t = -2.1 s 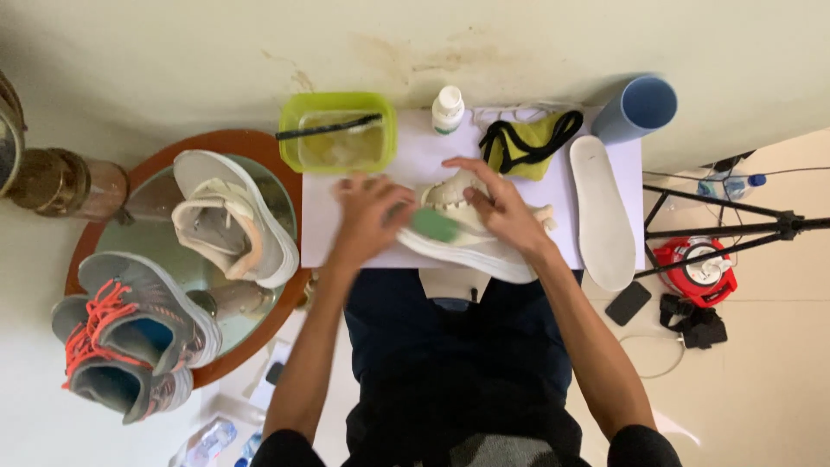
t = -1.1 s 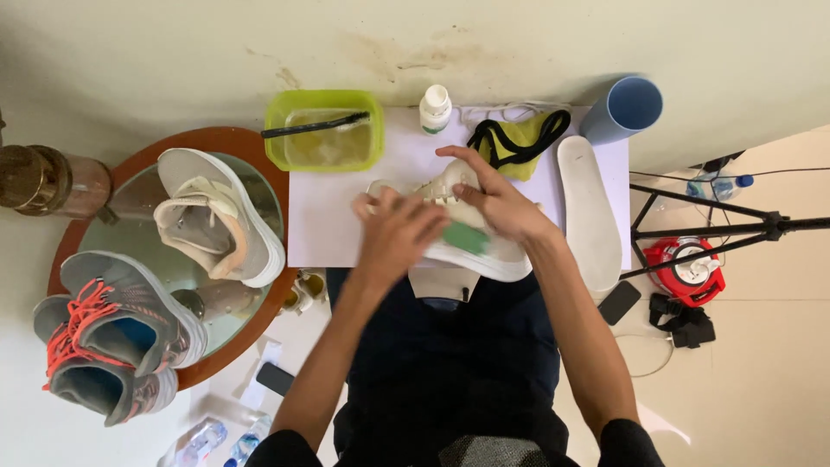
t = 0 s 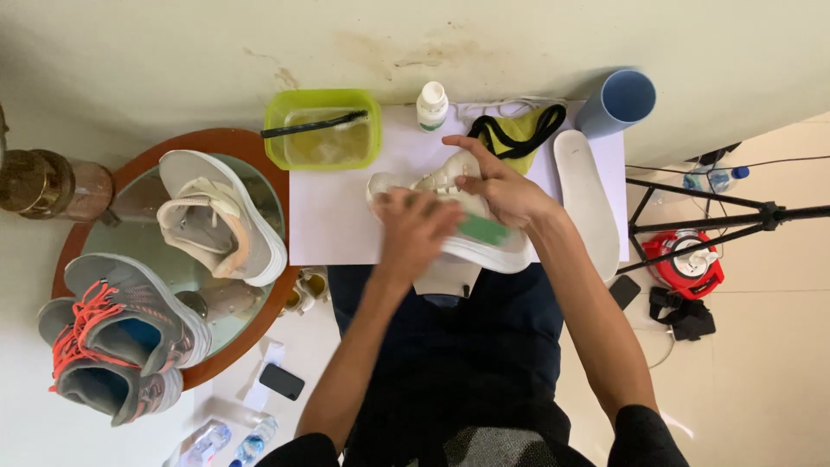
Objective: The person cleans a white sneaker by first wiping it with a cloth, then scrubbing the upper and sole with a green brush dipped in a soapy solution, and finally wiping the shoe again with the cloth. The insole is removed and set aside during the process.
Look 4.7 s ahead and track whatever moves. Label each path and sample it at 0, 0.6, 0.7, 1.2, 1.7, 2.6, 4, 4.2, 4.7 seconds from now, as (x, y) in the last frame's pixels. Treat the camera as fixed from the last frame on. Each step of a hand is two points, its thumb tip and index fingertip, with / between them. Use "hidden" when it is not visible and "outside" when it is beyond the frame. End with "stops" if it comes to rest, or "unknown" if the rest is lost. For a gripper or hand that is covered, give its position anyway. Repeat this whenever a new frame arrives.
green scrub brush: (471, 226) (446, 230) (420, 221) (418, 218) (429, 210) (316, 139) (463, 228) (451, 210) (446, 215)
left hand: (462, 218)/(458, 212) (439, 224)/(438, 220) (410, 211)/(408, 211) (410, 208)/(405, 207) (415, 203)/(413, 200) (294, 139)/(293, 141) (454, 217)/(453, 217) (436, 197)/(433, 199) (436, 200)/(429, 200)
right hand: (460, 179)/(449, 144) (456, 174)/(449, 140) (457, 175)/(449, 139) (460, 175)/(452, 135) (496, 186)/(477, 149) (488, 193)/(464, 185) (487, 192)/(456, 163) stops

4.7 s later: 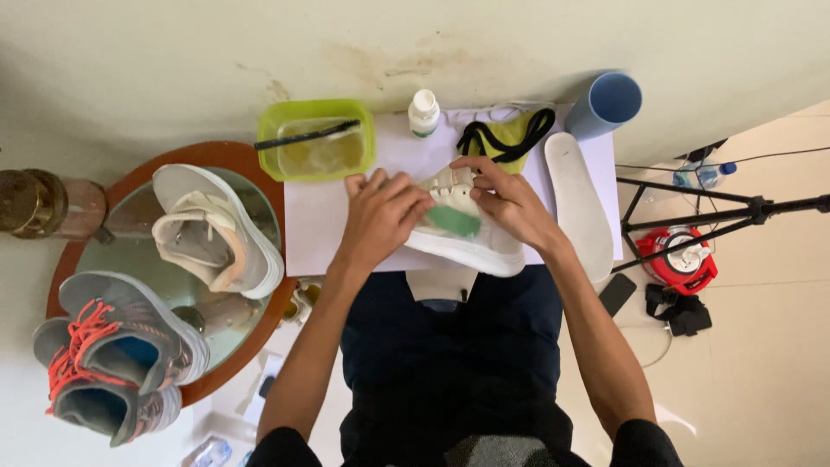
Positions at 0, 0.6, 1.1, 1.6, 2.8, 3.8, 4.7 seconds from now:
green scrub brush: (442, 218) (454, 234) (439, 212) (433, 231) (402, 242) (400, 230) (380, 231)
left hand: (432, 203)/(425, 204) (450, 224)/(439, 222) (429, 201)/(422, 204) (426, 221)/(419, 221) (385, 238)/(383, 240) (387, 219)/(389, 222) (362, 218)/(361, 222)
right hand: (481, 196)/(454, 166) (483, 198)/(464, 170) (481, 191)/(462, 167) (481, 198)/(468, 173) (486, 207)/(464, 208) (488, 218)/(459, 216) (484, 227)/(455, 226)

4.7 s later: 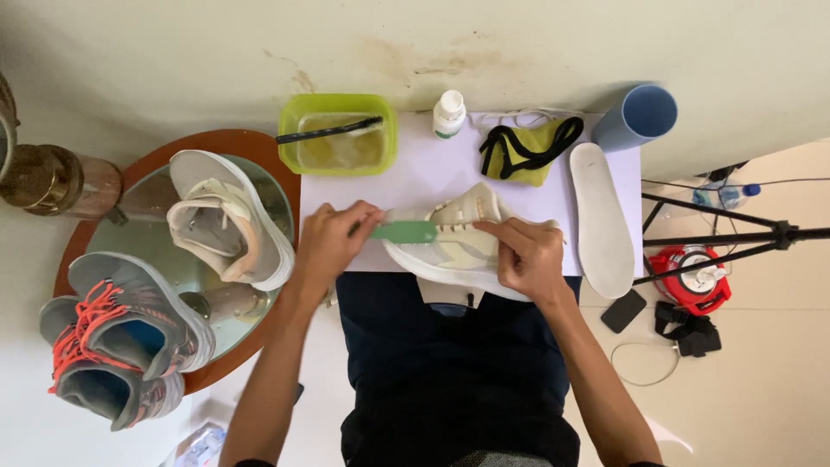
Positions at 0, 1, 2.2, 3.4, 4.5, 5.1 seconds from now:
green scrub brush: (397, 232) (393, 232) (476, 247) (481, 224) (474, 244) (460, 212)
left hand: (379, 217)/(378, 221) (379, 218)/(378, 220) (468, 229)/(463, 233) (477, 214)/(446, 220) (469, 227)/(445, 242) (443, 195)/(418, 219)
right hand: (506, 235)/(476, 232) (506, 227)/(477, 226) (511, 211)/(483, 200) (510, 207)/(482, 197) (514, 204)/(489, 191) (515, 233)/(495, 174)

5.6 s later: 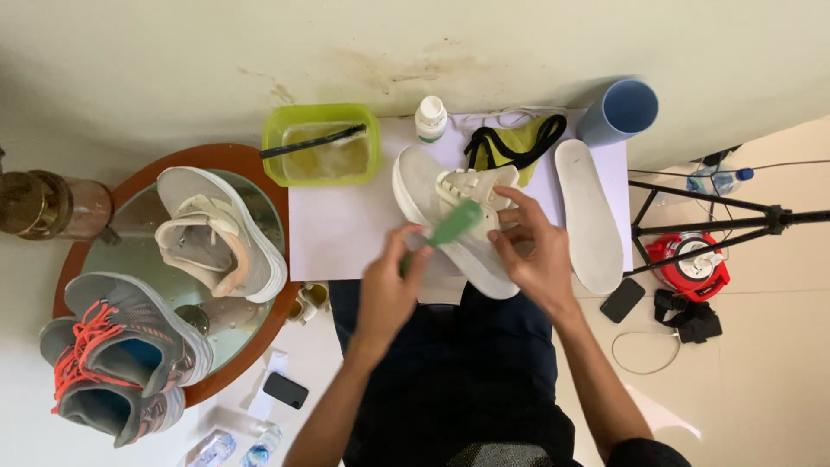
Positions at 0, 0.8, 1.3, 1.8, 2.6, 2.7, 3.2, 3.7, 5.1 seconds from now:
white and cream unlaced sneaker: (460, 221) (455, 219) (456, 219) (458, 218) (441, 227) (440, 228) (442, 229) (441, 235) (436, 232)
green scrub brush: (445, 230) (433, 217) (445, 230) (445, 232) (315, 159) (312, 163) (295, 160) stops
yellow-green cloth with black trim: (514, 148) (514, 148) (514, 148) (514, 148) (514, 148) (514, 148) (514, 148) (514, 148) (357, 204)
left hand: (428, 252)/(420, 231) (423, 231)/(421, 234) (436, 238)/(429, 241) (431, 245)/(427, 242) (301, 175)/(294, 174) (298, 177)/(285, 174) (284, 171)/(277, 171) (297, 182)/(260, 158) (386, 220)/(349, 184)
right hand: (496, 236)/(498, 189) (485, 237)/(489, 193) (488, 237)/(498, 194) (488, 235)/(501, 196) (471, 249)/(467, 214) (471, 249)/(466, 215) (473, 250)/(469, 215) (496, 234)/(483, 212) (441, 282)/(456, 262)

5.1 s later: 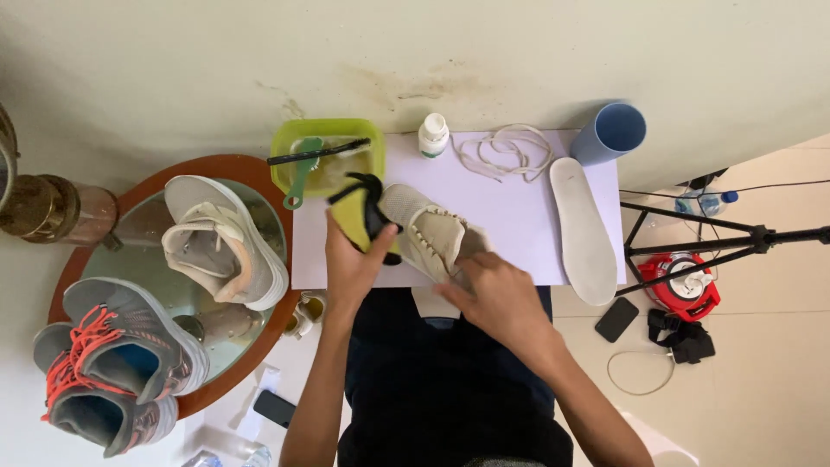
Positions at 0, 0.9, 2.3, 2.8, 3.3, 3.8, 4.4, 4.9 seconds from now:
white and cream unlaced sneaker: (438, 241) (452, 229) (460, 225) (466, 241) (453, 240) (447, 239) (454, 244) (443, 251)
yellow-green cloth with black trim: (361, 215) (421, 251) (414, 199) (379, 186) (465, 242) (480, 301) (542, 143) (519, 200)
left hand: (390, 228)/(355, 194) (436, 263)/(421, 231) (420, 205)/(402, 177) (396, 191)/(378, 165) (464, 258)/(463, 237) (471, 310)/(474, 298) (528, 167)/(544, 135) (510, 199)/(516, 199)
right hand: (442, 289)/(456, 270) (455, 242)/(456, 247) (445, 254)/(450, 239) (483, 242)/(478, 234) (487, 225)/(476, 229) (477, 228)/(472, 238) (483, 256)/(479, 259) (471, 255)/(474, 249)

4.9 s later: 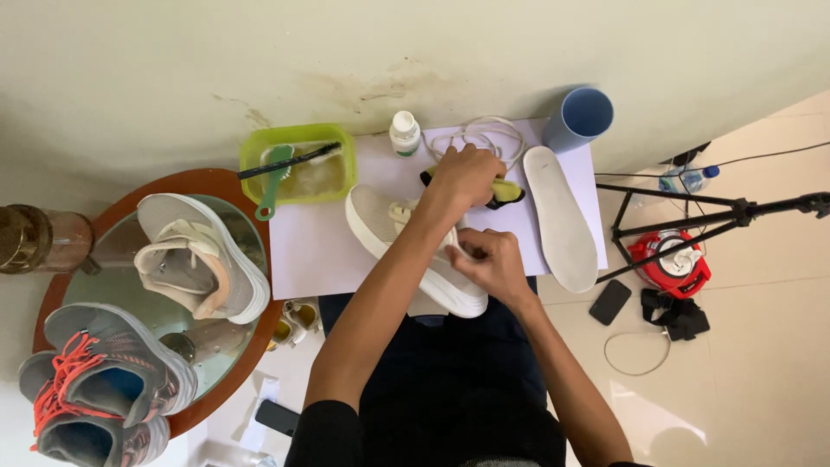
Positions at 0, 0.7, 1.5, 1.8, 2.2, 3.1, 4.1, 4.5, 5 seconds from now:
white and cream unlaced sneaker: (419, 249) (433, 232) (426, 242) (423, 244) (416, 245) (424, 256) stops
green scrub brush: (275, 176) (270, 170) (300, 176) (294, 180) (352, 208) (420, 242) (441, 253) (443, 248) (411, 242)
yellow-green cloth with black trim: (493, 191) (474, 169) stops
left hand: (484, 190)/(491, 190) (293, 211)/(275, 197) (284, 184)/(288, 174) (279, 190)/(280, 180) (335, 209)/(339, 205) (413, 226)/(407, 230) (430, 231)/(419, 241) (420, 218)/(409, 246) (384, 215)/(381, 253)
right hand: (447, 250)/(450, 245) (491, 200)/(467, 216) (493, 193)/(479, 238) (482, 195)/(464, 238) (478, 180)/(444, 226) (473, 186)/(441, 242) (473, 188)/(449, 243) stops

